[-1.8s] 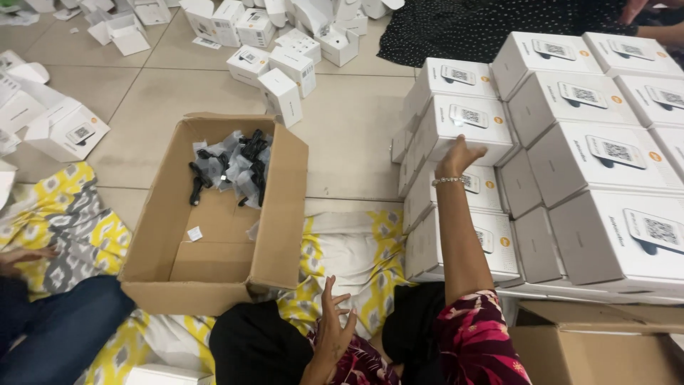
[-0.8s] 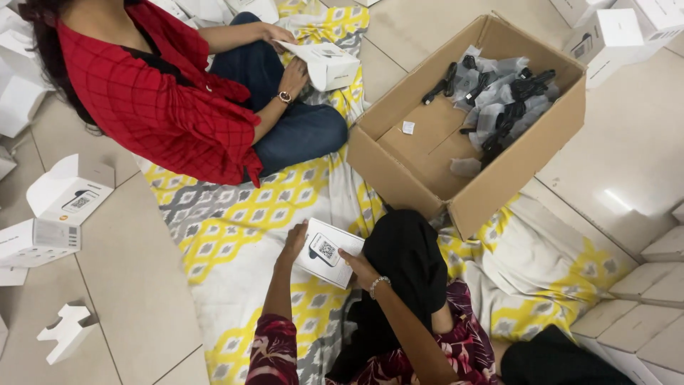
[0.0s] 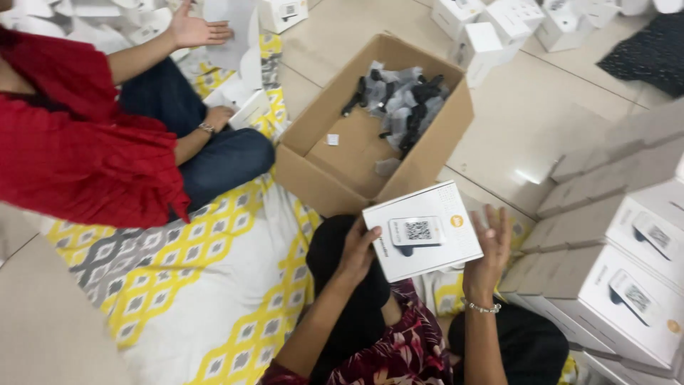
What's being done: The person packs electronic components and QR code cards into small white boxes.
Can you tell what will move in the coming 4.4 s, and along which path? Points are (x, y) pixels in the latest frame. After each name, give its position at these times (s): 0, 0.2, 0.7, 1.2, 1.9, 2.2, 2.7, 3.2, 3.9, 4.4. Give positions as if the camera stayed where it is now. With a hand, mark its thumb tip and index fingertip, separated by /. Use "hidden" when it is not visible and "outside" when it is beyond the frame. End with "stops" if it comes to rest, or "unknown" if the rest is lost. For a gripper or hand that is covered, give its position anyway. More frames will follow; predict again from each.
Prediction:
white JioVoiceBox box: (421, 231) (466, 241) (449, 252) (455, 244) (458, 258) (449, 271) (446, 271) (450, 259) (449, 274) (449, 274)
left hand: (378, 230)/(378, 214) (439, 245)/(425, 244) (433, 253)/(425, 260) (442, 292)/(451, 280) (452, 297)/(451, 271) (440, 317)/(437, 273) (432, 323)/(430, 284) (458, 268)/(449, 267) outside outside
right hand: (487, 229)/(503, 208) (499, 256)/(522, 241) (437, 296)/(451, 261) (463, 267)/(465, 271) (483, 255)/(483, 258) (500, 238)/(496, 235) (472, 277)/(472, 262) outside outside outside

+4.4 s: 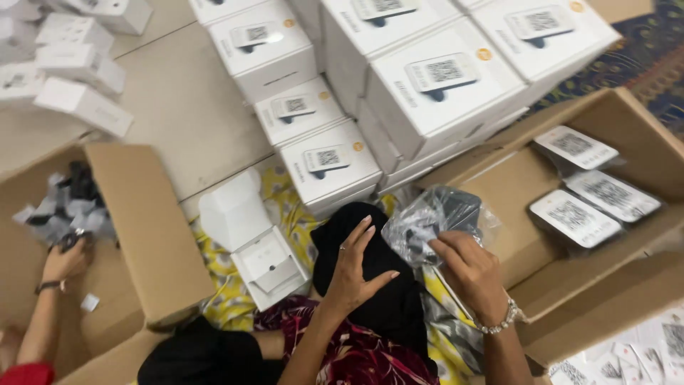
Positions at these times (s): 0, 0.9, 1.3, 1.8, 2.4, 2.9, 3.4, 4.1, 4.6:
plastic-wrapped QR speaker device: (438, 222) (307, 313) (305, 317) (310, 311) (314, 301) (317, 299) (315, 305) (277, 260) (276, 263)
left hand: (392, 272)/(372, 229) (304, 336)/(299, 333) (294, 352)/(284, 347) (295, 347)/(297, 332) (287, 317)/(290, 319) (290, 308)/(280, 302) (317, 353)/(301, 319) (247, 262)/(253, 268) (252, 265)/(246, 271)
right hand: (443, 257)/(432, 240) (323, 327)/(327, 319) (330, 323)/(323, 312) (346, 304)/(328, 306) (323, 279)/(328, 280) (334, 281)/(328, 289) (345, 313)/(322, 300) (279, 242)/(297, 248) (278, 246)/(294, 245)

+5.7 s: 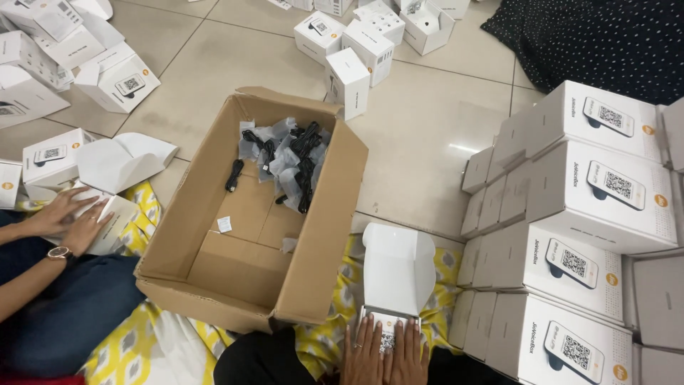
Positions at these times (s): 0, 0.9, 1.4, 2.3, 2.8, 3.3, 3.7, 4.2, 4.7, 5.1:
white JioVoiceBox box: (388, 337) (388, 337) (388, 337) (388, 337) (388, 337) (388, 337) (380, 349) (379, 353) (379, 352) (380, 344)
plastic-wrapped QR speaker device: (387, 340) (371, 319) (371, 319) (371, 319) hidden hidden hidden hidden hidden hidden
white QR code card: hidden hidden outside outside (381, 383) (376, 343) (373, 353) (376, 369) stops
left hand: (385, 350)/(376, 322) outside outside outside (362, 346)/(361, 333) (357, 355)/(350, 345) outside/(349, 358) outside (348, 384)/(344, 380) (349, 373)/(346, 368)
right hand: (391, 348)/(402, 323) outside outside outside (404, 361)/(413, 348) (373, 356)/(380, 330) (373, 351)/(381, 329) outside/(367, 360) outside/(372, 369) outside/(374, 381)

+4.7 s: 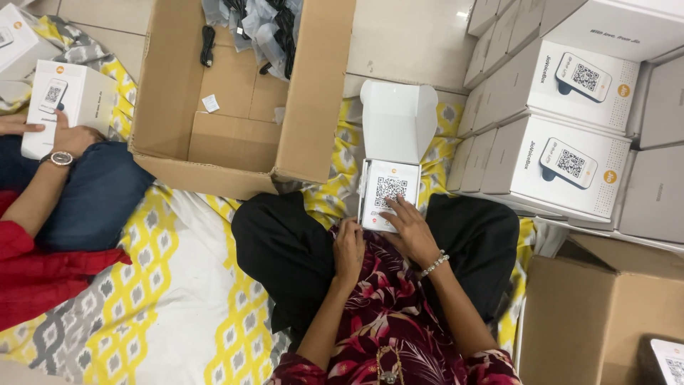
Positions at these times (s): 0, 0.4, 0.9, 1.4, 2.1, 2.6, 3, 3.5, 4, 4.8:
white JioVoiceBox box: (389, 197) (390, 193) (386, 192) (391, 195) (393, 193) (389, 189) (389, 180) (386, 171) (377, 178) (380, 183)
white QR code card: (390, 196) (392, 193) (395, 191) (397, 198) (399, 224) (399, 224) hidden hidden hidden hidden
left hand: (360, 229)/(357, 226) (360, 223)/(358, 219) (376, 124)/(362, 118) (361, 181)/(358, 174) (359, 185)/(356, 175) (363, 200)/(356, 192) (371, 189)/(364, 169) (391, 212)/(375, 184) (379, 202)/(358, 185) (384, 236)/(380, 235)
right hand: (383, 234)/(382, 214) (383, 233)/(385, 224) (370, 203)/(377, 185) (378, 200)/(381, 188) (421, 189)/(433, 172) (413, 202)/(417, 204) (409, 194)/(420, 182) (405, 188)/(408, 182) (407, 183)/(412, 165) (368, 193)/(378, 176)

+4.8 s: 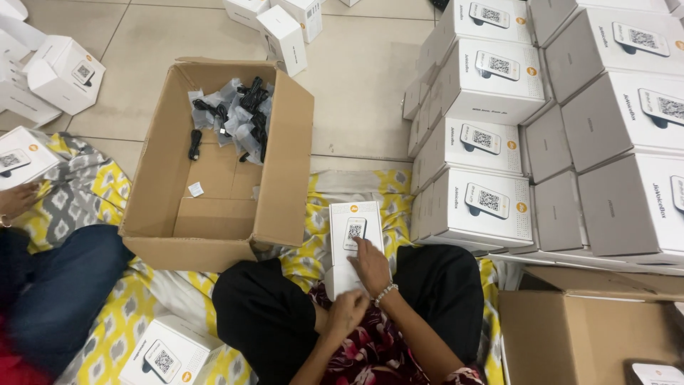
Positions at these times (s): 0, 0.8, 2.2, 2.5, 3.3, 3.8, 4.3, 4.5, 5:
white JioVoiceBox box: (355, 246) (359, 226) (395, 203) (493, 135) (503, 141) stops
white JioVoiceBox box: (169, 357) (169, 357) (169, 357) (169, 357) (169, 357) (159, 365) outside (143, 378) (327, 230)
left hand: (368, 300)/(364, 301) (326, 191)/(348, 204) (348, 201)/(335, 188) (464, 150)/(424, 129) (385, 217)/(374, 189) (127, 349)/(106, 360) (157, 380)/(157, 383) (129, 373)/(132, 360) (318, 252)/(321, 245)
right hand: (347, 258)/(353, 242) (383, 203)/(382, 204) (395, 238)/(413, 215) (484, 164)/(481, 165) (427, 212)/(447, 195) (224, 369)/(225, 349) (200, 376)/(209, 332) (205, 373)/(207, 318) (376, 209)/(384, 191)

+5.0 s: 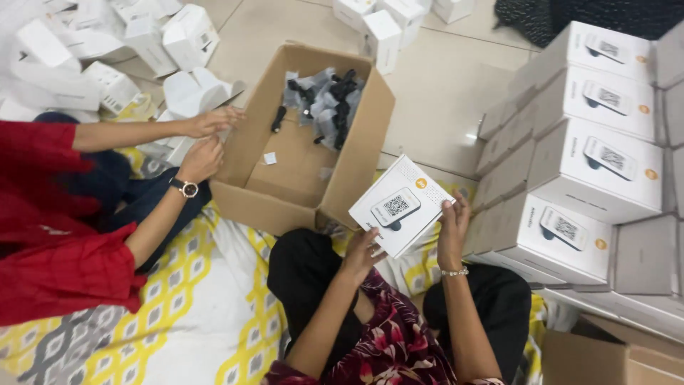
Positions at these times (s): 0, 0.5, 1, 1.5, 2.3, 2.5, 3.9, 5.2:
white JioVoiceBox box: (400, 205) (400, 229) (411, 225) (408, 236) (399, 254) (398, 245) (404, 241) (404, 241)
plastic-wrapped QR speaker device: outside outside outside outside outside outside outside (416, 286)
left hand: (376, 230)/(377, 226) (384, 251)/(376, 251) (410, 277)/(414, 251) (394, 266)/(403, 246) (396, 287)/(395, 270) (407, 297)/(396, 274) outside (396, 269)/(397, 262)
right hand: (445, 202)/(455, 188) (407, 286)/(407, 245) (409, 275)/(424, 240) (426, 242)/(448, 210) (408, 263)/(409, 249) (403, 253)/(404, 247) outside (485, 301)/(485, 292)

